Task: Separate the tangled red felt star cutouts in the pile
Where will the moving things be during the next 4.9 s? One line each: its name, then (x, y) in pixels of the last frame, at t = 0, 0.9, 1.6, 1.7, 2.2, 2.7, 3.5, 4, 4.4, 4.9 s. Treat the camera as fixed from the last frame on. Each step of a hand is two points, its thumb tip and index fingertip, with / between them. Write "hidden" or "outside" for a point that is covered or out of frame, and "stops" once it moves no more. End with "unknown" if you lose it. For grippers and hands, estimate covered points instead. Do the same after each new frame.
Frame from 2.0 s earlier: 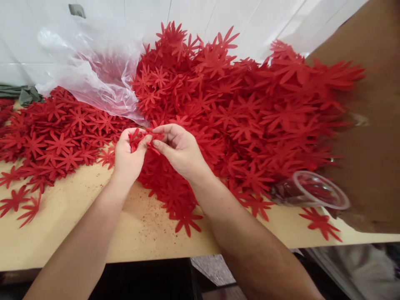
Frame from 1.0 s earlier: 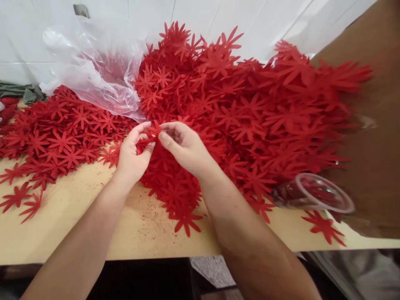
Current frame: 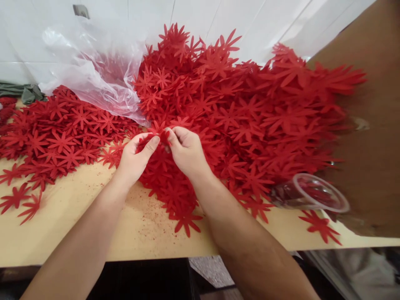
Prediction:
stack of red felt star cutouts: (156, 139) (154, 136) (152, 135) (151, 136) (136, 139) (146, 138) (147, 138) (143, 140) (154, 133) (151, 134)
left hand: (159, 137)/(157, 137) (156, 140)/(153, 141) (158, 139)/(154, 140) (159, 139)/(154, 140) (149, 137)/(143, 134) (154, 137)/(151, 137) (160, 138)/(149, 144) (157, 134)/(156, 140) (160, 133)/(157, 139) (159, 133)/(153, 135)
right hand: (165, 128)/(169, 145) (164, 129)/(167, 134) (166, 129)/(169, 131) (166, 128)/(170, 131) (190, 118)/(198, 117) (177, 127)/(183, 123) (150, 144)/(151, 142) (171, 122)/(176, 138) (162, 130)/(175, 147) (160, 132)/(163, 140)

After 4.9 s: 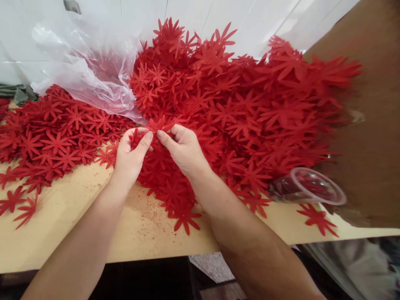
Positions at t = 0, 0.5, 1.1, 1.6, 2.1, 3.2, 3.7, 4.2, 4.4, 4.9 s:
stack of red felt star cutouts: (148, 133) (147, 134) (145, 134) (160, 137) (145, 134) (144, 141) (143, 134) (148, 133) (146, 134) (127, 138)
left hand: (155, 132)/(149, 134) (155, 135)/(147, 140) (151, 135)/(143, 141) (172, 151)/(164, 132) (153, 135)/(148, 138) (144, 137)/(149, 128) (146, 132)/(145, 132) (155, 136)/(149, 132) (153, 136)/(147, 138) (139, 131)/(133, 132)
right hand: (156, 131)/(159, 139) (155, 131)/(159, 143) (158, 130)/(166, 140) (167, 126)/(176, 139) (159, 131)/(155, 127) (173, 123)/(181, 110) (147, 142)/(150, 139) (155, 130)/(164, 146) (154, 131)/(168, 149) (183, 117)/(183, 117)

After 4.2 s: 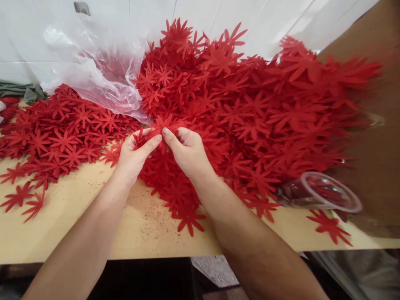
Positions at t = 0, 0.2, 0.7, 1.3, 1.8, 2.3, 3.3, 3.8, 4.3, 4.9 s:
stack of red felt star cutouts: (154, 133) (152, 133) (132, 137) (147, 144) (153, 143) (152, 144) (154, 132) (139, 131) (136, 129) (150, 133)
red felt star cutout: hidden hidden hidden hidden hidden hidden hidden (162, 135) (171, 127) hidden
left hand: (161, 135)/(155, 131) (159, 135)/(152, 137) (144, 130)/(138, 131) (148, 133)/(155, 132) (149, 130)/(163, 135) (154, 135)/(162, 132) (155, 132)/(151, 134) (139, 129)/(135, 130) (143, 132)/(138, 128) (156, 134)/(149, 133)
right hand: (162, 129)/(169, 145) (160, 130)/(174, 148) (190, 117)/(189, 117) (184, 121)/(183, 117) (155, 145)/(155, 136) (199, 122)/(196, 106) (156, 136)/(161, 144) (164, 131)/(166, 139) (173, 125)/(177, 132) (169, 124)/(174, 140)

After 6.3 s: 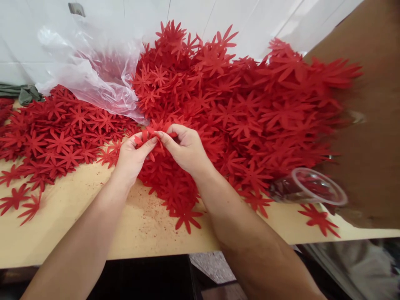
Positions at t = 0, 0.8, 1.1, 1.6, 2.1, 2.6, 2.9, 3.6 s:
stack of red felt star cutouts: (150, 136) (145, 134) (147, 135) (137, 135) (156, 131) (165, 128) (191, 120) hidden
left hand: (163, 138)/(156, 137) (151, 135)/(145, 135) (158, 135)/(152, 138) (150, 131)/(145, 129) unknown
right hand: (154, 133)/(169, 146) (158, 134)/(161, 133) (166, 124)/(165, 130) (171, 127)/(176, 107) (153, 136)/(155, 138) (162, 127)/(166, 141) (185, 120)/(182, 131) (185, 122)/(189, 110)

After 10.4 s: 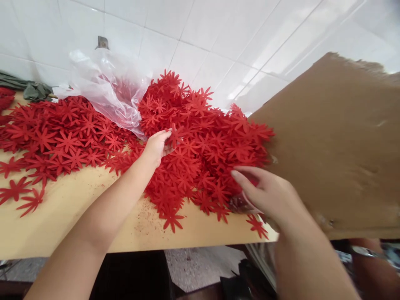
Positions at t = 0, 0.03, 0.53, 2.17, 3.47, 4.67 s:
clump of red felt star cutouts: (174, 137) (176, 138) (180, 140) (182, 143) (197, 144) (212, 138)
left hand: (171, 133)/(176, 131) (172, 134)/(177, 132) (180, 135)/(188, 135) (181, 132)/(185, 129) (165, 113)/(190, 125) (168, 116)/(194, 130)
right hand: (227, 174)/(227, 171) (219, 168)/(219, 165) (177, 137)/(179, 144) (182, 138)/(185, 145) (201, 137)/(197, 144) (206, 138)/(204, 140)

